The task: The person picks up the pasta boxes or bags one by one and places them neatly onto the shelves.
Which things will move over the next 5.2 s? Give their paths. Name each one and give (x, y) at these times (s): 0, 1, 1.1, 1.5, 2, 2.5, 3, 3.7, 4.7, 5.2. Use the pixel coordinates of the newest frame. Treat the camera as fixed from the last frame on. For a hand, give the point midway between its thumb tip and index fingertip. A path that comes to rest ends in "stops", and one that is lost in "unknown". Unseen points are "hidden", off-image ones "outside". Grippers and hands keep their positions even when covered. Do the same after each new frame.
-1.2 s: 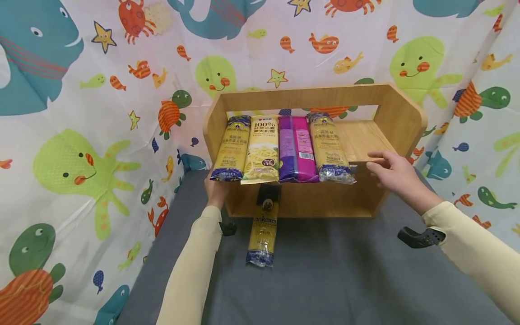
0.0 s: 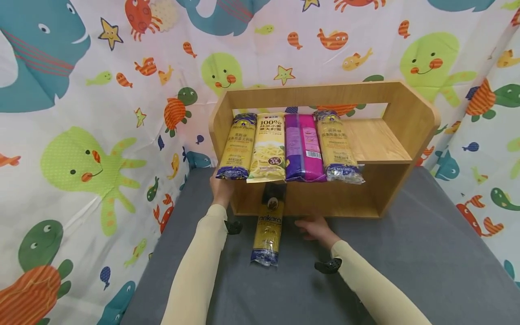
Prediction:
yellow and navy Ankara spaghetti bag: (270, 224) (269, 223) (269, 223) (276, 228) (306, 244) (336, 257) (376, 270) (449, 235) (377, 149) (367, 145)
right hand: (301, 216) (272, 218) (272, 218) (279, 224) (308, 239) (339, 251) (378, 262) (447, 220) (381, 141) (373, 134)

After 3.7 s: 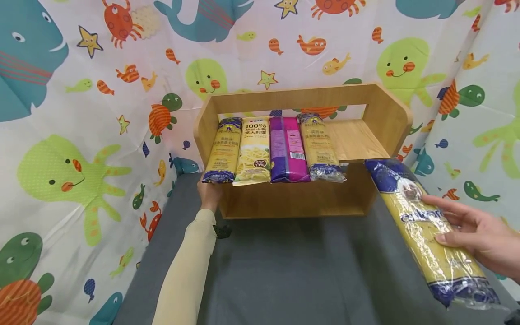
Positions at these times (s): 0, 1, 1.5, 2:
yellow and navy Ankara spaghetti bag: (424, 227) (357, 148) (348, 145) (349, 146)
right hand: (423, 213) (361, 140) (354, 134) (354, 132)

